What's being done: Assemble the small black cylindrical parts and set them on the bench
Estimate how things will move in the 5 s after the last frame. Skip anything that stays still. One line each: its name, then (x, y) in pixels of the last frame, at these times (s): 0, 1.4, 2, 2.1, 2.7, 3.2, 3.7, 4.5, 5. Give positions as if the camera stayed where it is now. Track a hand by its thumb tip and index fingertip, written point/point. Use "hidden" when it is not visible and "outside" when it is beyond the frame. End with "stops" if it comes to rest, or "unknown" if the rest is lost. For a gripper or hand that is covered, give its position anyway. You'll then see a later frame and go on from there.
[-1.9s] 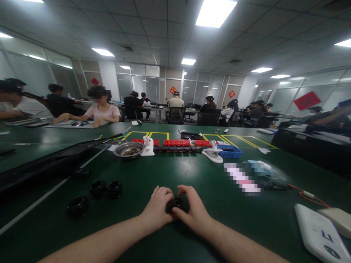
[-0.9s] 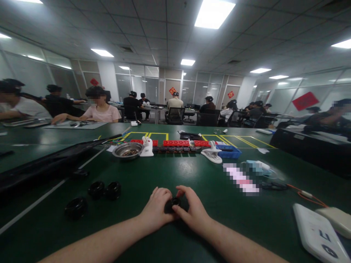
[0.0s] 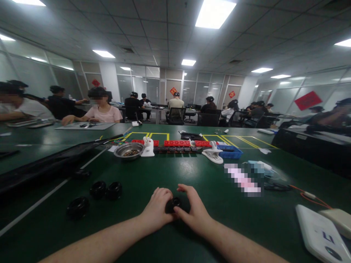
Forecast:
left hand: (177, 215)/(174, 205) (177, 214)/(175, 204) (177, 214)/(175, 205) (178, 214)/(175, 204) (178, 217)/(180, 199) (178, 218)/(178, 202) (178, 218)/(176, 206) stops

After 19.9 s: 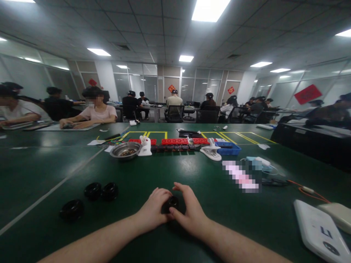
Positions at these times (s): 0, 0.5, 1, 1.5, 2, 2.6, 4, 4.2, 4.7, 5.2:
right hand: (175, 209)/(174, 185) (174, 210)/(173, 188) (175, 209)/(173, 187) (176, 209)/(173, 187) (177, 210)/(172, 190) stops

